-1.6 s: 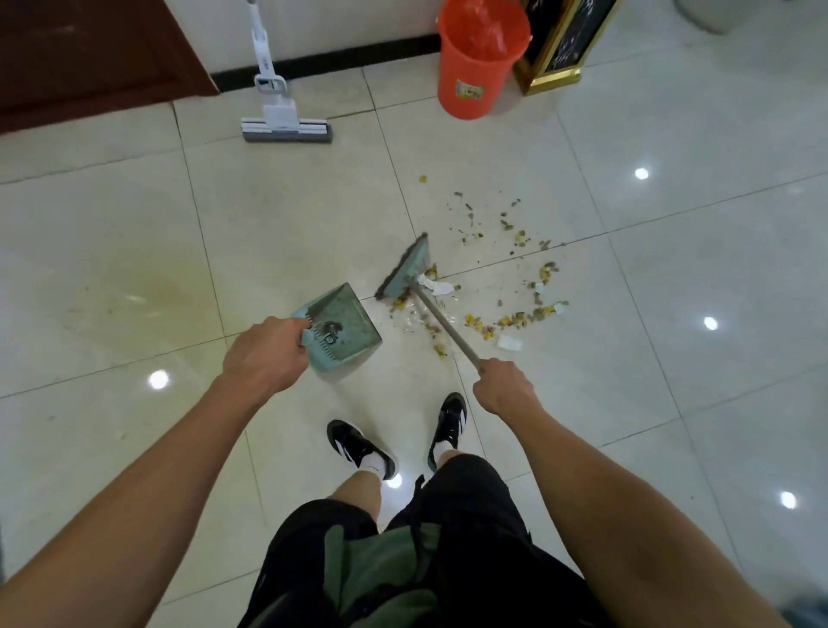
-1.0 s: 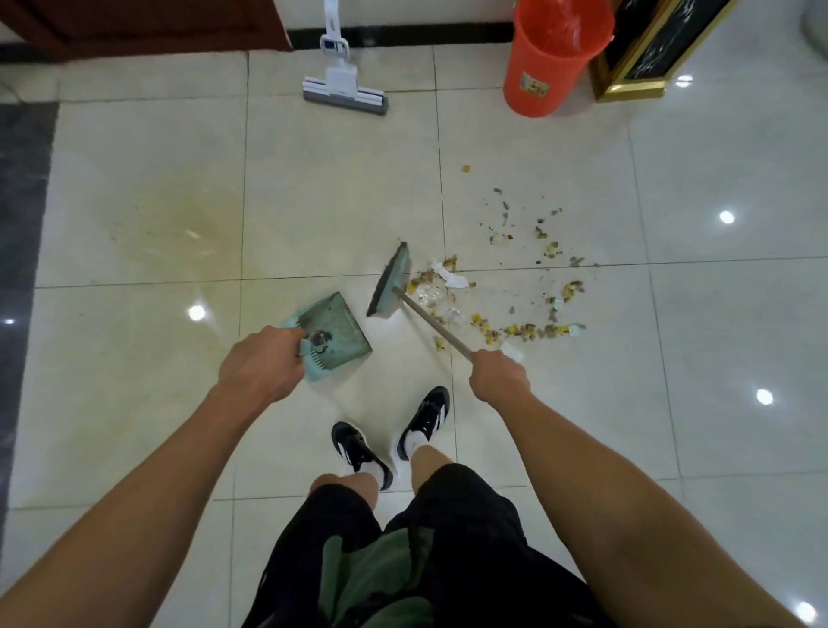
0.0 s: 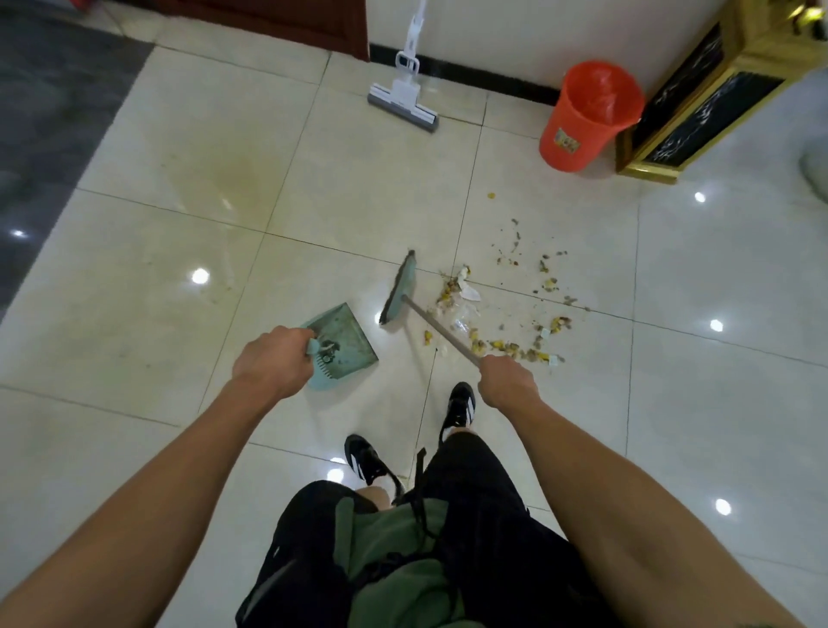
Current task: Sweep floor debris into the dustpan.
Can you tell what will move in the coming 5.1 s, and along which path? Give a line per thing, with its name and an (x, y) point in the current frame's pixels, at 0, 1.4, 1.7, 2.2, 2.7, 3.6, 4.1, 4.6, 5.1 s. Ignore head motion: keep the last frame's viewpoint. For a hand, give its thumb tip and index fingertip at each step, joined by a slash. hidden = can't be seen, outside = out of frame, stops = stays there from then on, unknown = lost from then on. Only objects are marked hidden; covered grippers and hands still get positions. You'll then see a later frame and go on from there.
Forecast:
green dustpan: (339, 346) (466, 407) (476, 437) (567, 379) (567, 345) (423, 264) (418, 190) (425, 99) (438, 49)
green broom with metal handle: (420, 312) (499, 344) (511, 366) (586, 317) (572, 287) (502, 263) (479, 192) (483, 118) (482, 80)
food and paper scraps: (494, 311) (494, 311) (494, 311) (527, 312) (516, 306) (507, 302) (494, 312) stops
left hand: (301, 356)/(308, 354) (446, 438)/(443, 428) (463, 470)/(459, 453) (548, 396)/(548, 392) (548, 363)/(543, 358) (401, 279)/(403, 275) (388, 203)/(393, 202) (389, 108)/(395, 109) (404, 47)/(407, 52)
right hand: (492, 379)/(489, 372) (598, 361)/(585, 356) (606, 374)/(594, 370) (677, 325)/(665, 326) (661, 312)/(645, 311) (564, 309)/(561, 315) (527, 257)/(520, 258) (512, 178)/(509, 182) (497, 131)/(496, 135)

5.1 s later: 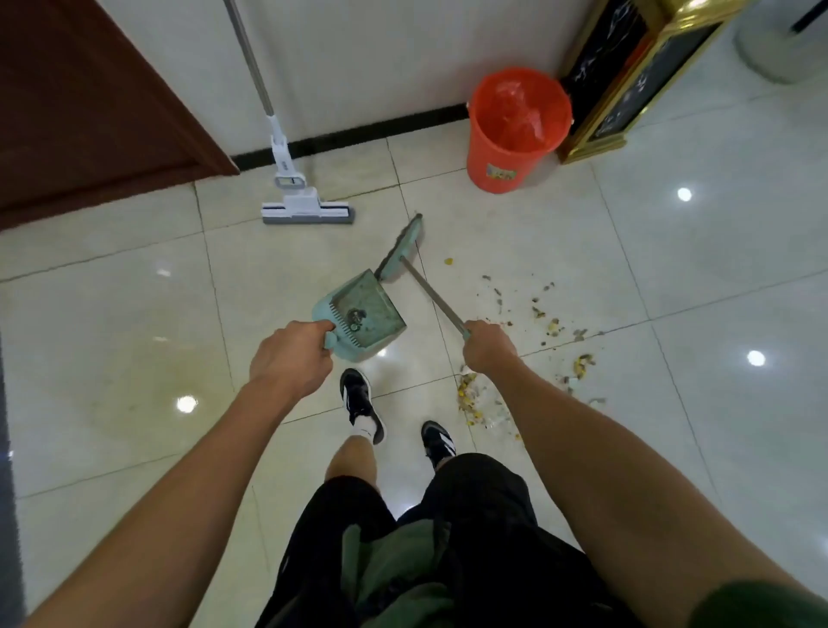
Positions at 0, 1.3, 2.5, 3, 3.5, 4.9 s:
green dustpan: (361, 316) (509, 367) (518, 192) (517, 253) (531, 292) (669, 191)
green broom with metal handle: (419, 278) (566, 395) (561, 244) (539, 352) (552, 363) (661, 282)
food and paper scraps: (511, 375) (577, 426) (584, 319) (563, 372) (554, 392) (636, 333)
left hand: (321, 346)/(326, 345) (475, 344)/(484, 348) (490, 169)/(498, 180) (493, 225)/(501, 236) (515, 252)/(520, 267) (651, 164)/(661, 181)
right hand: (473, 344)/(470, 338) (574, 513)/(573, 502) (526, 315)/(527, 315) (490, 427)/(488, 421) (477, 437)/(479, 429) (589, 316)/(587, 317)

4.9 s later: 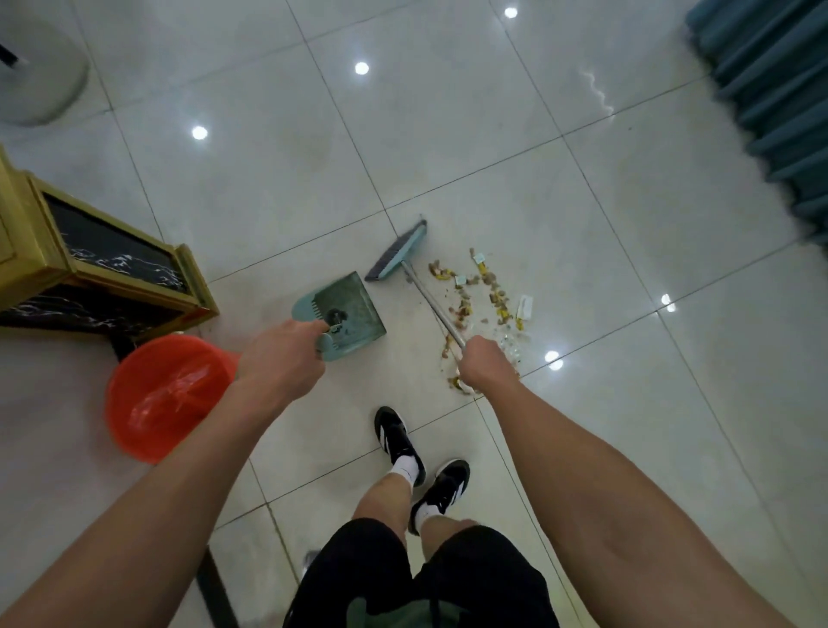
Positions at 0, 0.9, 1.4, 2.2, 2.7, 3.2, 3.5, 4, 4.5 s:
green dustpan: (343, 317) (459, 397) (419, 262) (430, 266) (430, 305) (481, 232) (514, 214) (506, 242) (521, 223)
green broom with metal handle: (419, 285) (530, 376) (501, 260) (497, 327) (498, 366) (544, 317) (541, 322) (509, 344) (543, 315)
food and paper scraps: (481, 311) (552, 391) (510, 318) (505, 341) (501, 377) (512, 329) (525, 313) (510, 332) (516, 306)
left hand: (316, 347)/(327, 324) (415, 412)/(427, 406) (376, 273)/(392, 269) (379, 260)/(391, 266) (384, 287)/(397, 293) (437, 216)/(453, 226) (481, 191)/(492, 206) (482, 205)/(495, 224) (512, 181)/(517, 204)
right hand: (474, 362)/(469, 358) (582, 491)/(571, 481) (519, 354)/(513, 353) (484, 417)/(485, 407) (473, 470)/(472, 458) (499, 382)/(498, 381) (484, 369)/(486, 370) (441, 390)/(438, 386) (433, 330)/(431, 330)

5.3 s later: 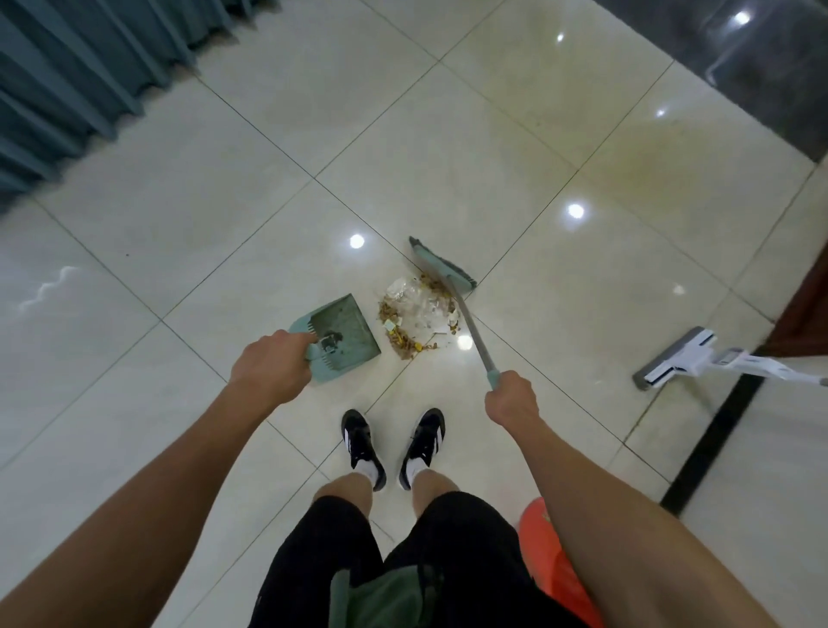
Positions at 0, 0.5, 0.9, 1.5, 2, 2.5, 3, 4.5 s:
green dustpan: (338, 338) (333, 325) (303, 336) (283, 351) (261, 378) (244, 421) (204, 410) (252, 403)
green broom with metal handle: (461, 304) (440, 321) (395, 328) (342, 367) (317, 401) (326, 400) (292, 356) (429, 360)
food and paper scraps: (419, 315) (401, 314) (375, 318) (336, 346) (315, 367) (261, 417) (218, 396) (292, 389)
left hand: (299, 358)/(314, 349) (283, 341)/(294, 337) (253, 334)/(266, 332) (244, 349)/(251, 352) (220, 376)/(229, 375) (195, 436)/(214, 425) (150, 428)/(166, 423) (198, 392)/(200, 398)
right hand: (497, 393)/(500, 386) (464, 407)/(461, 397) (423, 410)/(422, 403) (380, 455)/(385, 435) (361, 500)/(372, 471) (359, 498)/(373, 462) (305, 429)/(310, 419) (437, 467)/(446, 446)

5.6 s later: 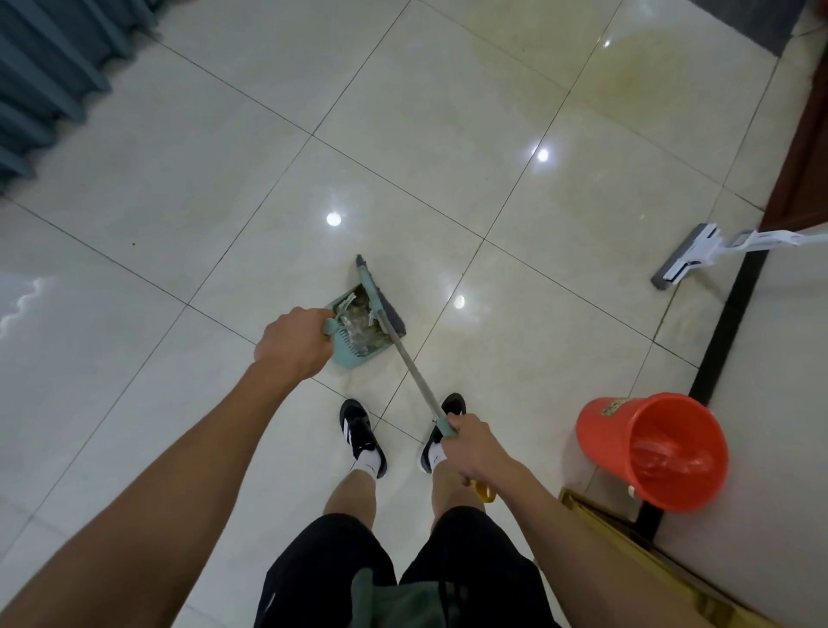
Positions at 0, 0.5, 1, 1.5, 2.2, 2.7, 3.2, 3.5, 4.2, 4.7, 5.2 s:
green dustpan: (358, 326) (332, 339) (319, 372) (307, 388) (308, 396) (320, 383) (292, 404) (283, 409) (268, 422) (236, 440) (230, 437)
green broom with metal handle: (401, 350) (389, 364) (408, 331) (398, 336) (428, 351) (387, 389) (377, 385) (380, 380) (339, 419) (310, 382) (334, 396)
food and paper scraps: (362, 324) (337, 337) (326, 362) (317, 377) (320, 385) (329, 373) (305, 393) (294, 398) (277, 411) (247, 427) (240, 425)
left hand: (323, 334)/(333, 331) (295, 355)/(303, 352) (269, 405)/(280, 403) (246, 427)/(253, 430) (250, 403)/(256, 407) (267, 401)/(283, 396) (229, 422)/(243, 420) (221, 426)/(232, 425) (211, 448)/(221, 449) (169, 473)/(178, 473) (171, 466)/(178, 466)
right hand: (455, 442)/(447, 416) (457, 453)/(451, 431) (491, 417)/(482, 400) (476, 407)/(464, 389) (488, 456)/(490, 435) (438, 469)/(439, 458) (450, 475)/(451, 452) (440, 472)/(444, 453) (410, 496)/(413, 470) (361, 452)/(359, 450) (376, 469)/(372, 452)

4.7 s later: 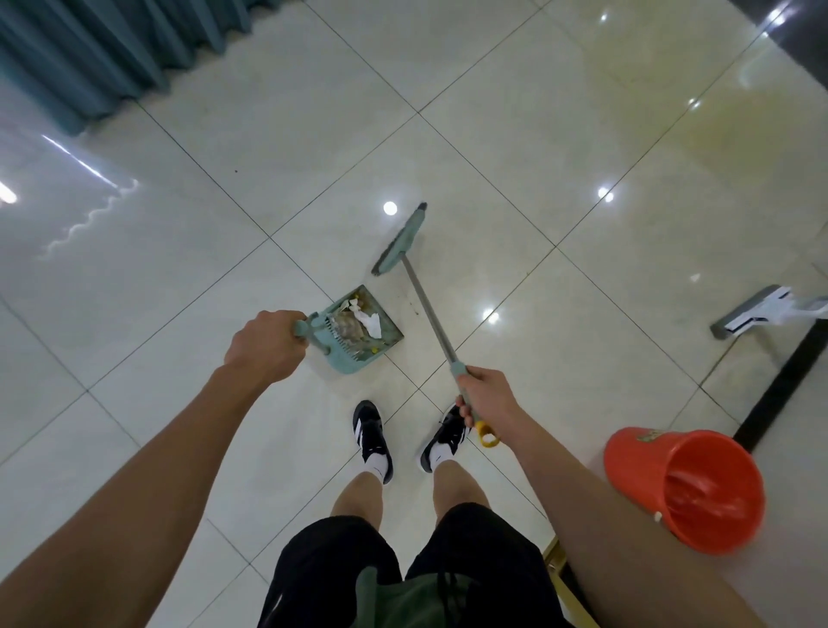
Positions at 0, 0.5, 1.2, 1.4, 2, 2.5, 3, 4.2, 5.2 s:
green dustpan: (354, 330) (349, 326) (364, 321) (366, 318) (372, 310) (364, 311) (339, 314) (314, 327) (584, 292)
green broom with metal handle: (424, 300) (431, 326) (462, 309) (472, 309) (439, 342) (431, 331) (420, 326) (378, 342) (647, 353)
food and paper scraps: (362, 324) (355, 321) (368, 317) (370, 313) (378, 306) (369, 306) (344, 309) (317, 323) (594, 292)
left hand: (295, 340)/(302, 342) (296, 336)/(303, 337) (315, 315)/(328, 315) (319, 316)/(329, 316) (325, 315)/(334, 315) (320, 318)/(329, 314) (293, 323)/(304, 318) (266, 333)/(281, 328) (540, 273)/(532, 275)
right hand: (458, 373)/(452, 374) (458, 400)/(453, 386) (499, 419)/(502, 426) (506, 419)/(506, 403) (486, 431)/(482, 419) (491, 422)/(482, 412) (468, 418)/(462, 420) (440, 422)/(433, 427) (629, 455)/(622, 457)

